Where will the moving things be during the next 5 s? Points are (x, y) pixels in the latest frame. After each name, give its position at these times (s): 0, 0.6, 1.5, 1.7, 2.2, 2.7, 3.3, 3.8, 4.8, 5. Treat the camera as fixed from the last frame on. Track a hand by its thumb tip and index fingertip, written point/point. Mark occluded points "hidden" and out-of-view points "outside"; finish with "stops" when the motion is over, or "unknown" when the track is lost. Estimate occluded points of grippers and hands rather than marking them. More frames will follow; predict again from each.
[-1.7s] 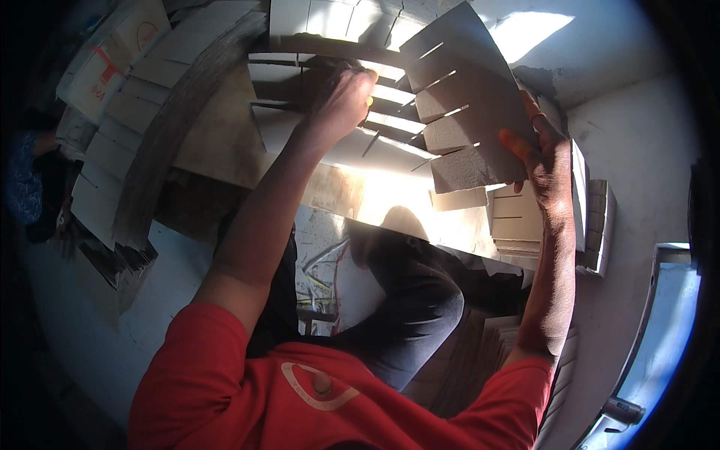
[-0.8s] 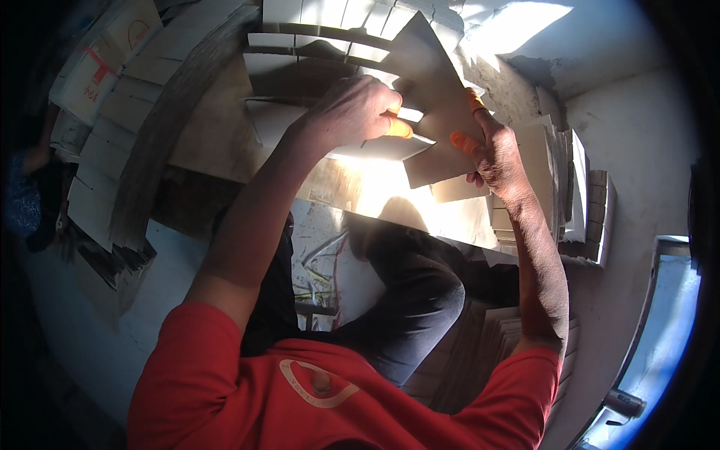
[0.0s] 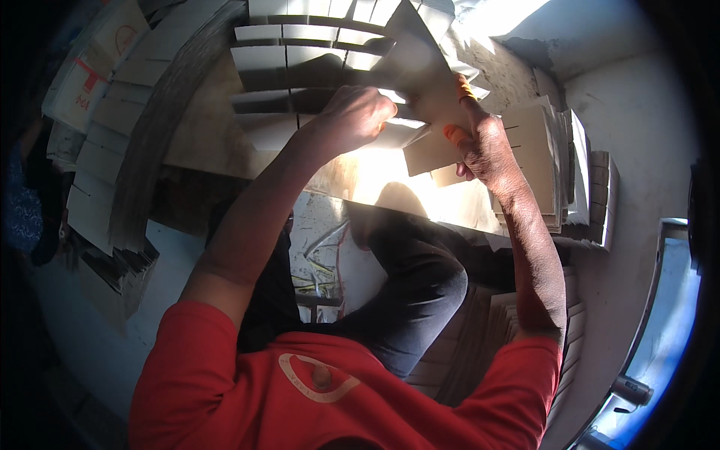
cardboard partition grid: (338, 81) (347, 82) (355, 94) (364, 97) (364, 89) (375, 101) (393, 105) (386, 99) (331, 94) (330, 93)
short slotted cardboard strip: (425, 90) (418, 92) (429, 102) (429, 107) (419, 99) (429, 107) (436, 108) (436, 105) hidden hidden
short slotted cardboard strip: (529, 155) (529, 155) (529, 155) (529, 155) (529, 155) (529, 155) (529, 164) (561, 134) (425, 74) (422, 73)
left hand: (374, 124)/(376, 121) (387, 132)/(378, 124) (380, 140)/(388, 136) (405, 146)/(415, 142) (396, 135)/(396, 124) (323, 142)/(328, 115) (347, 139)/(345, 130) (348, 138)/(347, 119) (347, 135)/(342, 128) (348, 133)/(343, 127)
right hand: (452, 134)/(459, 86) (444, 137)/(443, 90) (452, 142)/(454, 113) (453, 143)/(455, 117) (438, 146)/(441, 120) (450, 154)/(445, 125) (540, 189)/(552, 183) (572, 171)/(580, 173) (478, 94)/(487, 61) (477, 88)/(483, 56)

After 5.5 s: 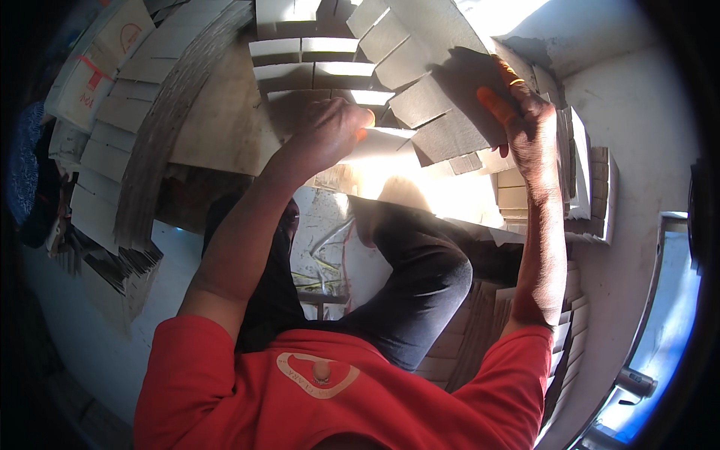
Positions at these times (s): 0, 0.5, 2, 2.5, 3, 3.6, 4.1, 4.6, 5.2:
cardboard partition grid: (343, 92) (371, 99) (356, 103) (322, 105) (308, 102) (371, 99) (380, 100) (404, 101) (382, 120)
short slotted cardboard strip: (433, 79) (391, 98) (390, 103) hidden hidden hidden hidden hidden hidden
short slotted cardboard strip: (512, 186) (512, 186) (493, 75) (368, 61) (351, 65) (334, 87) (337, 103) hidden hidden
left hand: (360, 131)/(353, 128) (359, 128)/(352, 129) (324, 140)/(323, 115) (328, 136)/(330, 125) (326, 134)/(328, 123) (325, 133)/(327, 121) (340, 141)/(351, 94) (350, 98)/(376, 46) (344, 106)/(344, 92)
right hand: (486, 99)/(486, 74) (419, 147)/(411, 101) (545, 117)/(568, 81) (460, 88)/(452, 36) (419, 84)/(419, 38) (368, 127)/(353, 97) (419, 103)/(435, 83) (442, 107)/(466, 84) (406, 134)/(425, 114)

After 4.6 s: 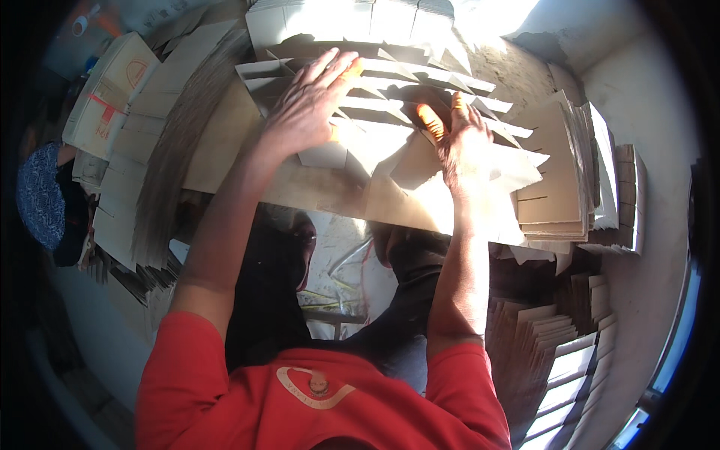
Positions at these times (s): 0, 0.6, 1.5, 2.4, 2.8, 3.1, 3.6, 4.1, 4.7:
cardboard partition grid: (391, 118) (372, 140) (124, 137) (146, 130) stops
short slotted cardboard strip: (549, 169) (549, 169) (549, 169) (549, 169) (549, 169) (534, 166) (542, 162) (396, 65) (323, 74)
left hand: (342, 120)/(359, 63) (337, 128)/(336, 114) (138, 129)/(133, 120) (343, 200)/(342, 197) (356, 200)/(360, 190) (357, 198)/(360, 191) (355, 201)/(362, 189) (354, 200)/(357, 192) (349, 201)/(350, 193)
right hand: (439, 119)/(462, 91) (404, 152)/(423, 128) (417, 130)/(420, 109) (551, 173)/(582, 164) (566, 191)/(587, 177) (576, 190)/(588, 180) (588, 189)/(597, 183) (551, 147)/(561, 117) (426, 128)/(434, 87)

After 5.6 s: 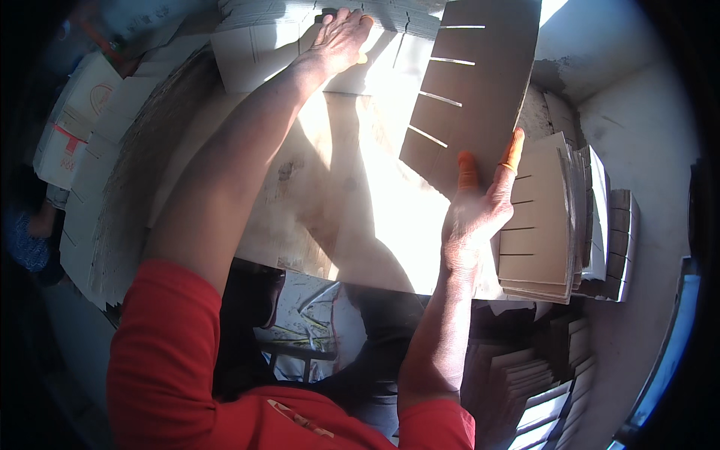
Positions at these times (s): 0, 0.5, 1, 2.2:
long slotted cardboard strip: (321, 62) (325, 63) (314, 98) (364, 155)
left hand: (358, 51)/(364, 27) (352, 32)/(363, 26) (358, 87)/(359, 87) (400, 132)/(399, 106)
right hand: (470, 165)/(514, 133) (473, 159)/(520, 126) (465, 158)/(513, 119) (468, 151)/(466, 141)

